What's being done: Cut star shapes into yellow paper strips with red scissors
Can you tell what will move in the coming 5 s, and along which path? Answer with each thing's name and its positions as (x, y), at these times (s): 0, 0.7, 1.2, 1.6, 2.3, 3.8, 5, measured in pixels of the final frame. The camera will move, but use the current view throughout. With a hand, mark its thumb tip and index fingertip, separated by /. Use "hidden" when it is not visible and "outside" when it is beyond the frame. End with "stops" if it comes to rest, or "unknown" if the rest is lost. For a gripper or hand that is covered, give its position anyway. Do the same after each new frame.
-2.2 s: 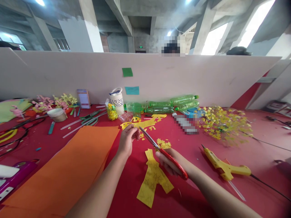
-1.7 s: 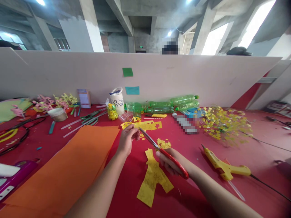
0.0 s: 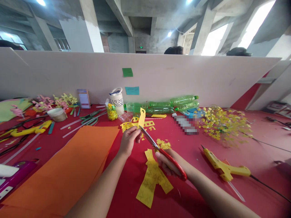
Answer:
yellow paper strip with star cutouts: (142, 119) (145, 116) (148, 127) (148, 134) (150, 137) (149, 137) (148, 137)
left hand: (140, 130)/(139, 137) (139, 130)/(138, 136) (137, 128)/(137, 130) (137, 128)/(137, 131) (137, 129)/(137, 133) stops

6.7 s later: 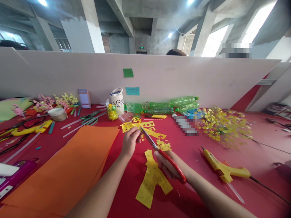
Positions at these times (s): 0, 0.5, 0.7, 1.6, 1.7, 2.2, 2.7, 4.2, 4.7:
yellow paper strip with star cutouts: (153, 133) (152, 135) (141, 132) (140, 130) (140, 130) (139, 132) (139, 130) (142, 140) (142, 140)
left hand: (140, 130)/(140, 137) (139, 130)/(140, 135) (138, 128)/(139, 132) (138, 128)/(138, 130) (138, 128)/(139, 130) (137, 128)/(138, 131) (137, 129)/(138, 131) (139, 130)/(140, 134) (140, 130)/(141, 134)

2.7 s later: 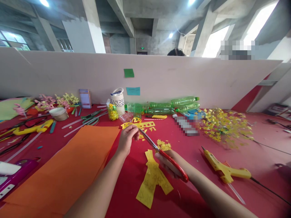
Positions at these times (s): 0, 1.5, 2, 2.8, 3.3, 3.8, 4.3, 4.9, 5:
red-handled scissors: (163, 153) (163, 153) (163, 153) (168, 142) (171, 139) (176, 136) (176, 137) (168, 143) (169, 143)
yellow paper strip with star cutouts: (140, 130) (142, 140) (143, 140) (159, 158) (161, 156) (160, 151) (160, 152) (158, 148) (155, 143)
left hand: (138, 129)/(138, 131) (140, 130)/(141, 134) (140, 130)/(141, 134) (157, 143)/(157, 147) (156, 141)/(156, 144) (160, 148)/(157, 150) (161, 147)/(159, 151) (158, 146)/(156, 150) (154, 142)/(152, 146)
right hand: (154, 154)/(167, 167) (155, 153)/(162, 167) (154, 152)/(166, 169) (160, 147)/(164, 152) (164, 145)/(170, 153) (168, 142)/(174, 152) (167, 140)/(173, 150) (159, 147)/(166, 153) (160, 146)/(167, 153)

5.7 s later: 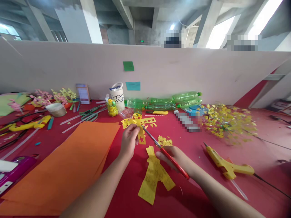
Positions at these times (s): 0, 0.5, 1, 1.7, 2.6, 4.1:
right hand: (156, 156)/(169, 159) (156, 156)/(167, 161) (155, 156)/(167, 161) (155, 153)/(164, 164) stops

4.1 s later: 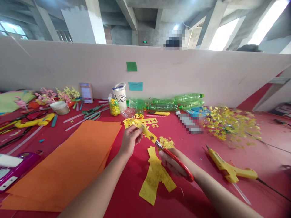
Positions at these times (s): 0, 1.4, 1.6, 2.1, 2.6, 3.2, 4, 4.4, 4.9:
yellow paper strip with star cutouts: (148, 133) (147, 132) (142, 134) (138, 136) (146, 123) (137, 125) (133, 126) stops
left hand: (142, 129)/(140, 134) (142, 128)/(139, 134) (139, 127)/(137, 129) (139, 127)/(138, 128) (152, 133)/(154, 141) (141, 126)/(141, 132) stops
right hand: (157, 153)/(166, 165) (156, 153)/(167, 165) (155, 154)/(167, 165) (157, 155)/(168, 166) (160, 145)/(165, 161) (155, 150)/(164, 165) stops

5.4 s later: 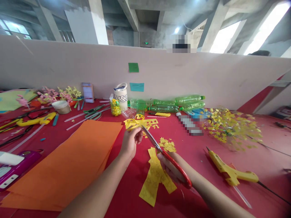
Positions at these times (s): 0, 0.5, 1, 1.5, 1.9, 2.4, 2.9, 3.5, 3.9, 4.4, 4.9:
red-handled scissors: (165, 154) (166, 153) (166, 153) (166, 153) (166, 153) (166, 153) (169, 149) (164, 153) stops
yellow paper strip with star cutouts: (135, 127) (139, 127) (140, 135) (142, 135) (142, 135) (142, 135) (146, 132) (137, 129) (131, 131) (130, 130) (131, 126)
left hand: (140, 128)/(141, 133) (139, 126)/(139, 126) (142, 127)/(142, 129) (144, 129)/(144, 130) (144, 129)/(144, 132) (144, 129)/(144, 130) (149, 135)/(148, 133) (143, 129)/(148, 137) (139, 128)/(141, 133) stops
right hand: (157, 153)/(165, 168) (156, 154)/(166, 165) (157, 153)/(166, 166) (158, 152)/(164, 166) (157, 151)/(165, 167) (157, 153)/(167, 167) (163, 148)/(165, 164) (155, 154)/(164, 165) stops

